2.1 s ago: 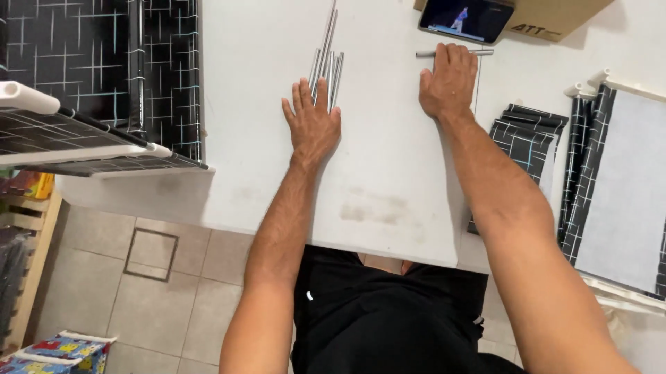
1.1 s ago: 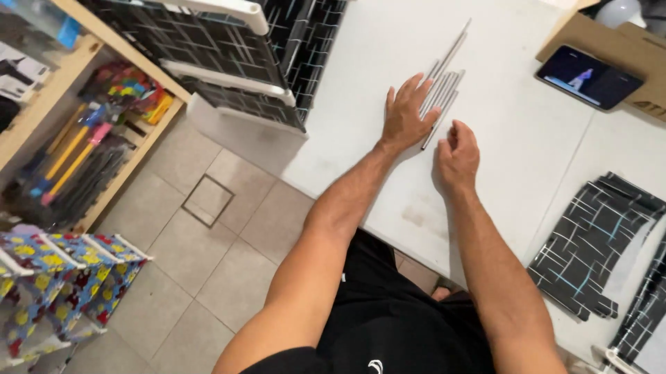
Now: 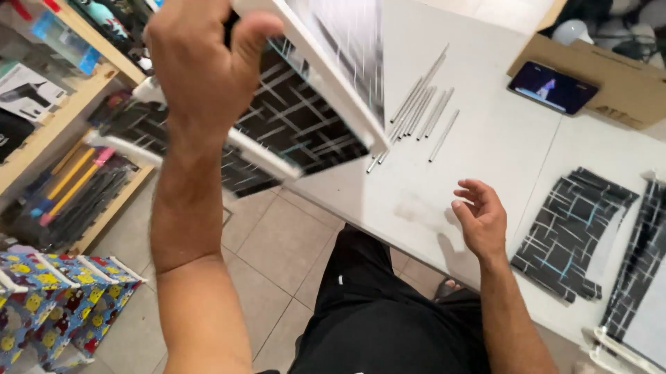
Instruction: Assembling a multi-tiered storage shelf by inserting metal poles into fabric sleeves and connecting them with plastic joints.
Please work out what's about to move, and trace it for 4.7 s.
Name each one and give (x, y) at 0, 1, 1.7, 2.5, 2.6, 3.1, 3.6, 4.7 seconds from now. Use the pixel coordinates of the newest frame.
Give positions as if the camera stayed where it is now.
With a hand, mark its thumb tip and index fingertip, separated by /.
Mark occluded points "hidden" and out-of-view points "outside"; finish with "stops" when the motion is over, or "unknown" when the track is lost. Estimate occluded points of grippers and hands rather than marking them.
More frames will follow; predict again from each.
bunch of metal poles: (418, 112) (422, 94) (419, 70) (412, 77) (413, 88) stops
short metal pole: (444, 135) (444, 135) (444, 135) (436, 109) stops
black fabric shelf rack: (276, 104) (234, 117) (249, 117) (266, 113) (270, 115) (294, 122) (288, 128) (249, 95)
black fabric shelf panel with poles: hidden (346, 118) (350, 120) (363, 109) (367, 105) (391, 110) (381, 101) (380, 48)
left hand: (301, 52)/(261, 29) (344, 189)/(321, 173) (338, 185)/(316, 175) (344, 160)/(340, 158) (346, 162)/(344, 161) (368, 198)/(363, 202) (368, 210)/(351, 224) outside
right hand: (456, 197)/(465, 179) (351, 166)/(355, 144) (379, 118)/(379, 101) (411, 128)/(440, 105) (426, 129)/(448, 115) (364, 212)/(373, 185) (366, 214)/(385, 211) (319, 216)/(329, 166)

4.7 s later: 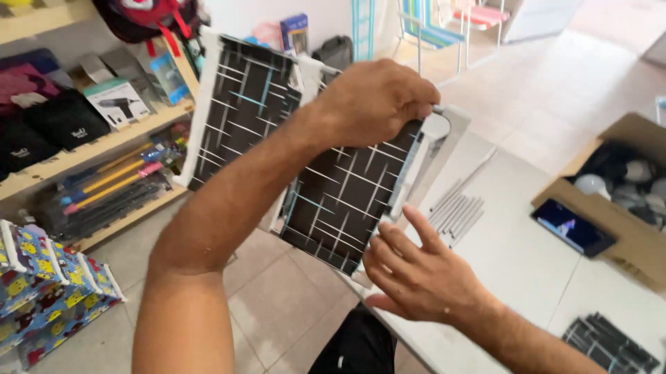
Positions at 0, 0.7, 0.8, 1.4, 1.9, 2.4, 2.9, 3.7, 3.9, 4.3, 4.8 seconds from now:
black fabric shelf rack: (302, 166) (289, 169) (287, 168) (292, 172) (285, 170) (285, 162) (272, 170) (313, 186) (316, 183) (321, 188) (324, 189)
black fabric shelf panel with poles: (432, 166) (421, 201) (420, 206) (409, 242) (410, 229) (401, 183) (388, 143) (397, 188) (397, 186) (402, 190) (404, 198)
white plastic side bracket: (418, 166) (440, 156) (442, 150) (447, 144) (457, 137) (421, 76) hidden hidden hidden hidden hidden
left hand: (425, 104)/(423, 113) (373, 207)/(373, 209) (378, 212)/(378, 208) (389, 202)/(372, 214) (403, 198)/(375, 189) (380, 107)/(360, 95) unknown
right hand: (357, 302)/(377, 257) (385, 265)/(397, 238) (380, 257)/(408, 243) (397, 234)/(420, 239) (423, 221)/(398, 199) (392, 287)/(376, 270) (375, 293)/(376, 292) (377, 290)/(381, 279) (371, 291)/(380, 278) (376, 298)/(391, 287) (376, 307)/(392, 306)

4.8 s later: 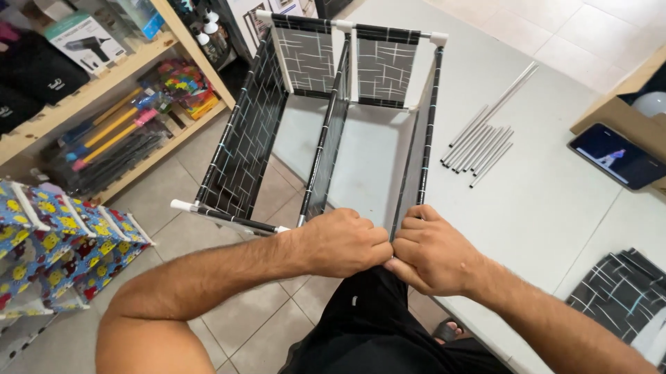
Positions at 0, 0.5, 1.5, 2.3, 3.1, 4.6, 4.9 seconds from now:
black fabric shelf rack: (323, 135) (324, 139) (303, 138) (298, 82) (280, 94) (283, 65) (283, 65)
black fabric shelf panel with poles: (419, 140) (419, 142) (428, 156) (474, 124) (474, 107) hidden (554, 286)
white plastic side bracket: hidden hidden (465, 162) (506, 107) (499, 90) hidden outside
left hand: (383, 258)/(377, 248) (375, 251)/(370, 254) (430, 128)/(403, 124) (387, 222)/(364, 235) (371, 179)/(355, 215) (397, 302)/(422, 216) (363, 277)/(392, 259)
right hand: (386, 266)/(404, 261) (390, 271)/(408, 269) (379, 268)/(392, 239) (390, 270)/(436, 251) (411, 233)/(442, 230) unknown

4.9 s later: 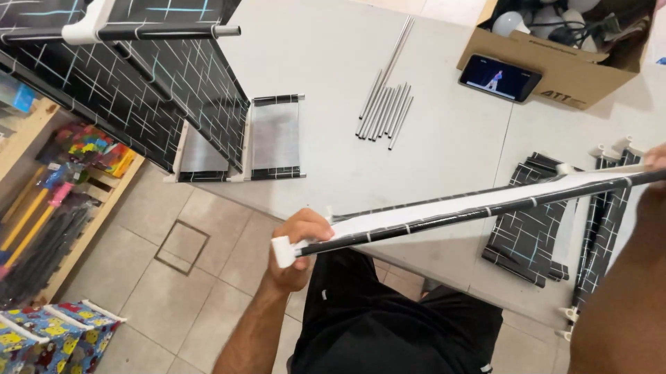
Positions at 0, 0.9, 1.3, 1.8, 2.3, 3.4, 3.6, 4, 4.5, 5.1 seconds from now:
black fabric shelf panel with poles: (473, 208) (456, 278) (431, 270) (434, 263) (440, 254) (455, 205) (450, 206) (448, 198) (418, 171) (403, 167)
white plastic side bracket: (609, 172) (593, 332) (546, 322) (552, 312) (569, 307) (620, 216) (618, 212) outside (650, 185) (588, 170)
left hand: (297, 267)/(327, 240) (321, 202)/(326, 223) (307, 191)/(318, 180) (300, 186)/(311, 189) (297, 178)/(311, 181) (338, 188)/(337, 179) (328, 204)/(326, 183) (317, 208)/(319, 228) (286, 209)/(292, 226) (277, 204)/(288, 232)
right hand: (646, 156)/(639, 175) (659, 310)/(645, 280) (605, 287)/(587, 286) (615, 278)/(589, 278) (641, 302)/(615, 294) (592, 285)/(574, 291) (591, 262)/(586, 294) (619, 277)/(582, 283) (602, 244)/(567, 258) (588, 231)/(543, 245)

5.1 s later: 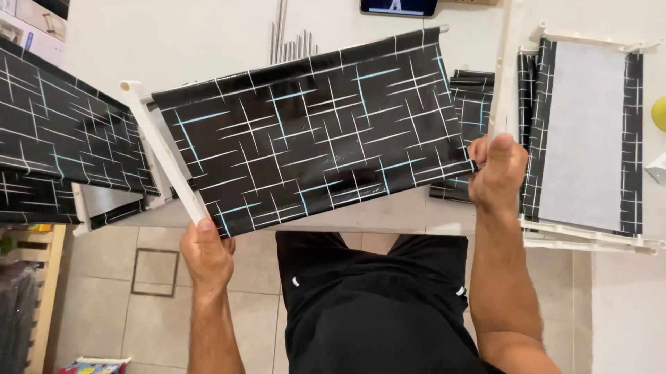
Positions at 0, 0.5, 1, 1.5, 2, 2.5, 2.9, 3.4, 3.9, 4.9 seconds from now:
black fabric shelf panel with poles: (321, 135) (365, 93) (383, 146) (404, 174) (406, 187) (385, 194) (384, 193) (375, 192) (363, 194) (356, 199)
white plastic side bracket: (507, 78) (619, 126) (643, 143) (630, 130) (616, 152) (567, 144) (548, 136) (562, 188) (535, 124) (469, 129)
left hand: (199, 221)/(226, 244) (185, 222)/(201, 240) (206, 220)/(218, 238) (271, 220)/(274, 239) (310, 218)/(290, 233) (538, 247)/(511, 238) (526, 238)/(499, 233) (521, 240)/(492, 238) (514, 226)/(484, 225) (504, 217)/(485, 216)
right hand: (518, 143)/(483, 167) (620, 153)/(570, 163) (647, 155)/(606, 172) (627, 178)/(601, 197) (611, 203)/(590, 222) (561, 207)/(542, 229) (540, 209)/(529, 223) (535, 246)/(529, 234) (529, 189)/(527, 187) (497, 207)/(506, 169)

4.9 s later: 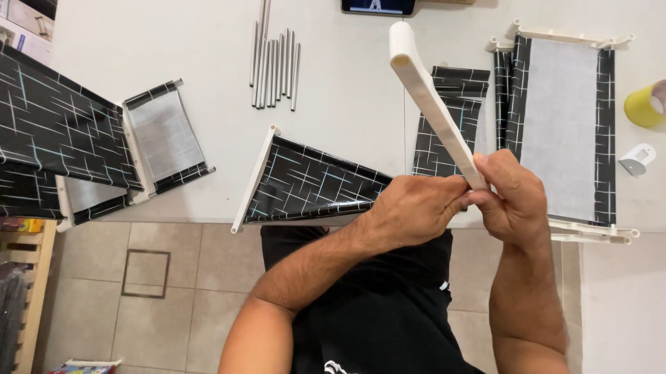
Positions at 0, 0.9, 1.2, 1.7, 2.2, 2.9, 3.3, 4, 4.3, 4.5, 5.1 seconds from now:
black fabric shelf panel with poles: (333, 187) (323, 194) (326, 197) (322, 193) (334, 196) (308, 194) (314, 189) (313, 190) (310, 187) (316, 187) (319, 196)
white plastic side bracket: (437, 114) (606, 57) (405, 96) (466, 93) (352, 92) (297, 80) stops
left hand: (473, 200)/(457, 201) (449, 178)/(429, 189) (453, 200)/(449, 188) (439, 194)/(443, 184) (452, 216)/(454, 199) (426, 196)/(433, 179) (444, 181)/(454, 163) (446, 184)/(456, 160) (445, 183)/(454, 159) (447, 181)/(454, 162) (437, 178)/(438, 171)
right hand: (470, 193)/(477, 156) (546, 140)/(539, 136) (405, 138)/(409, 145) (443, 138)/(453, 138) (355, 118)/(366, 110) (402, 144)/(406, 128) (405, 213)/(416, 206) (437, 220)/(452, 218) (442, 334)/(477, 326) (458, 360)/(498, 350) (480, 225)/(492, 205)

